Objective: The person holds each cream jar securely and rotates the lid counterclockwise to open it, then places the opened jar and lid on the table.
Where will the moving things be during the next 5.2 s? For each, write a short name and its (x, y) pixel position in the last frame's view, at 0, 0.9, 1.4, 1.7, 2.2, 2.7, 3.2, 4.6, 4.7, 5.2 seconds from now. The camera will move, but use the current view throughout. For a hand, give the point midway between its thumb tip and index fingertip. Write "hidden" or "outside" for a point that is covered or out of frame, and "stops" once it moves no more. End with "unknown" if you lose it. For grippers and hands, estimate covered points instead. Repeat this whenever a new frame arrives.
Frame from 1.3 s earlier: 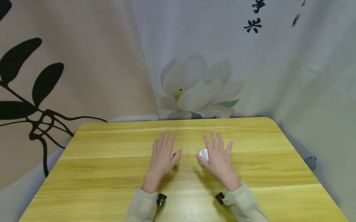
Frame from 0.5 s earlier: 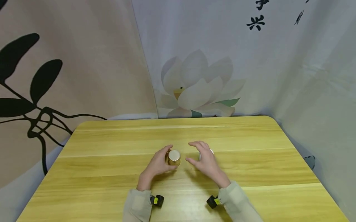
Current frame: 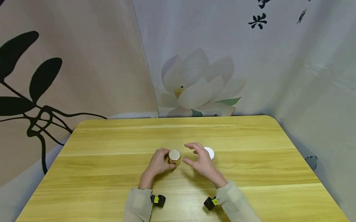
gold cream jar: (175, 159) (178, 150) (188, 145) (194, 145) stops
gold jar lid: (175, 155) (178, 145) (191, 138) (196, 138) stops
left hand: (171, 160) (176, 153) (186, 148) (191, 148) stops
right hand: (180, 152) (182, 147) (188, 139) (191, 139) (193, 138) stops

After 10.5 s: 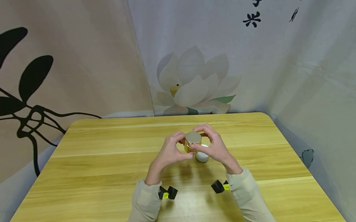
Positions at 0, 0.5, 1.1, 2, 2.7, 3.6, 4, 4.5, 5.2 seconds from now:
gold cream jar: (191, 144) (192, 145) (192, 145) (192, 144) (189, 144) (183, 145) stops
gold jar lid: (193, 138) (194, 138) (194, 138) (194, 136) (206, 132) (222, 140) (225, 142) (226, 143) (226, 150)
left hand: (189, 148) (190, 148) (191, 148) (189, 148) (187, 148) (181, 148) stops
right hand: (188, 139) (189, 138) (189, 139) (189, 137) (201, 133) (218, 140) (221, 143) (221, 144) (220, 150)

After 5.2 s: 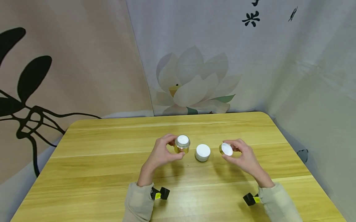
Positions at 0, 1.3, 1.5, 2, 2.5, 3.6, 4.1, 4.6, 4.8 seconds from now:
gold cream jar: (182, 144) (180, 145) (179, 145) (176, 146) (172, 149) (171, 155) stops
gold jar lid: (226, 149) (223, 164) stops
left hand: (180, 148) (177, 148) (177, 148) (174, 149) (169, 152) (168, 157) (168, 156) (182, 146) (192, 148)
right hand: (220, 149) (217, 164) stops

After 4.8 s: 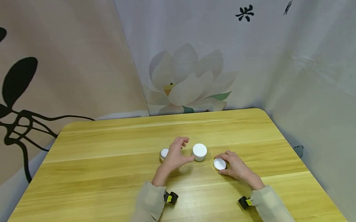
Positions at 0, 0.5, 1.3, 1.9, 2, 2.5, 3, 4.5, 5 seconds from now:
white cream jar: (199, 155) (199, 155) (199, 155) (196, 152) (195, 151) (190, 143) (188, 134) (184, 126) (184, 127)
white jar lid: (200, 150) (199, 150) (199, 150) (196, 147) (196, 145) (191, 138) (188, 127) (185, 118) (185, 119)
left hand: (188, 148) (195, 153) (195, 154) (192, 152) (192, 151) (188, 144) (185, 134) (181, 127) (182, 127)
right hand: (214, 165) (214, 165) (213, 165) (214, 165) (214, 165) (214, 166) (214, 165) (200, 126) (184, 122)

